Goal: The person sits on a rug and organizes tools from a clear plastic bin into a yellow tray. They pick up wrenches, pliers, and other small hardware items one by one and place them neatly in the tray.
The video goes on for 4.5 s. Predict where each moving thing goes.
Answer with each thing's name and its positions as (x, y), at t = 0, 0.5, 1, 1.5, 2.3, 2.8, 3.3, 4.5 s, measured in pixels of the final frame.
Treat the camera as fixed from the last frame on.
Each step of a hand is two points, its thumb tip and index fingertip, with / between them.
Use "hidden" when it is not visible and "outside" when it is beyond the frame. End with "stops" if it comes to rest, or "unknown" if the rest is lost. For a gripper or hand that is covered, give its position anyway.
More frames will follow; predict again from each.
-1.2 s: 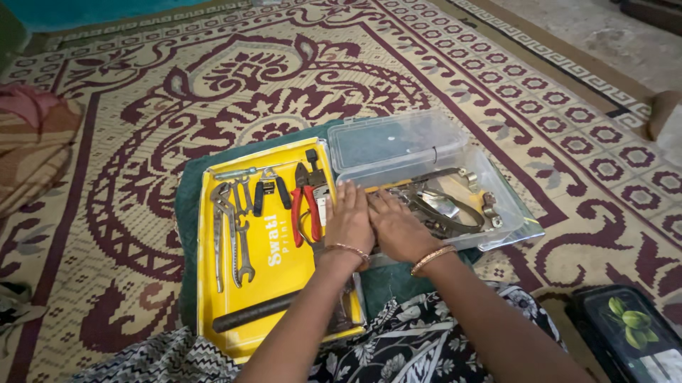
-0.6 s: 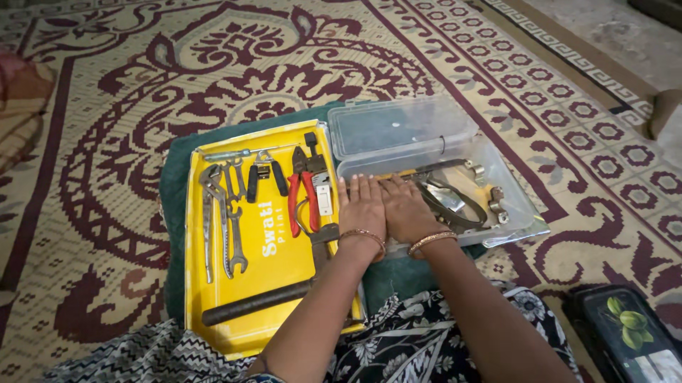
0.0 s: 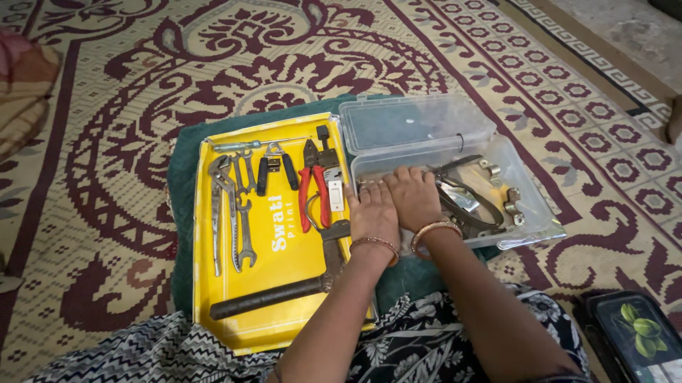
long tool with yellow handle and black blade: (426, 173) (414, 177) (408, 179) (406, 178) (368, 182) (349, 195) (337, 205) (277, 204)
left hand: (386, 207)/(380, 179) (384, 202)/(383, 187) (379, 202)/(380, 196) (367, 201)/(368, 190) (316, 208)/(317, 198) (298, 231)/(302, 218) (289, 241)/(292, 229) (265, 243)/(262, 223)
right hand: (392, 193)/(387, 176) (390, 195)/(389, 189) (390, 189)/(384, 167) (389, 193)/(386, 160) (372, 189)/(367, 161) (351, 205)/(346, 177) (339, 215)/(328, 194) (310, 246)/(287, 219)

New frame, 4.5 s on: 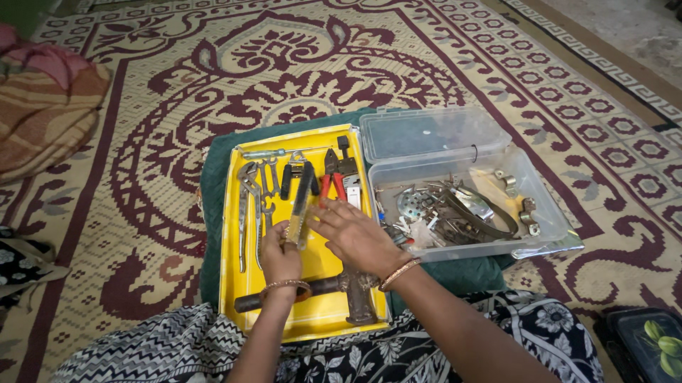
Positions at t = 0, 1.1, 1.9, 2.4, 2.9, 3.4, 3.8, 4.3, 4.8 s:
long tool with yellow handle and black blade: (300, 204) (306, 213) (308, 213) (309, 212) (310, 211) (312, 211) (314, 212) (316, 219) (315, 220)
left hand: (287, 243)/(285, 223) (307, 240)/(304, 221) (305, 234)/(302, 215) (312, 241)/(309, 218) (325, 244)/(312, 213) (322, 244)/(316, 213) (321, 246)/(310, 209) (322, 245)/(314, 207) (312, 225)/(305, 197)
right hand: (331, 246)/(310, 219) (329, 248)/(317, 233) (342, 244)/(321, 231) (339, 242)/(325, 229) (342, 240)/(326, 216) (342, 240)/(326, 217) (341, 239)/(327, 217) (344, 240)/(326, 216) (338, 237)/(321, 211)

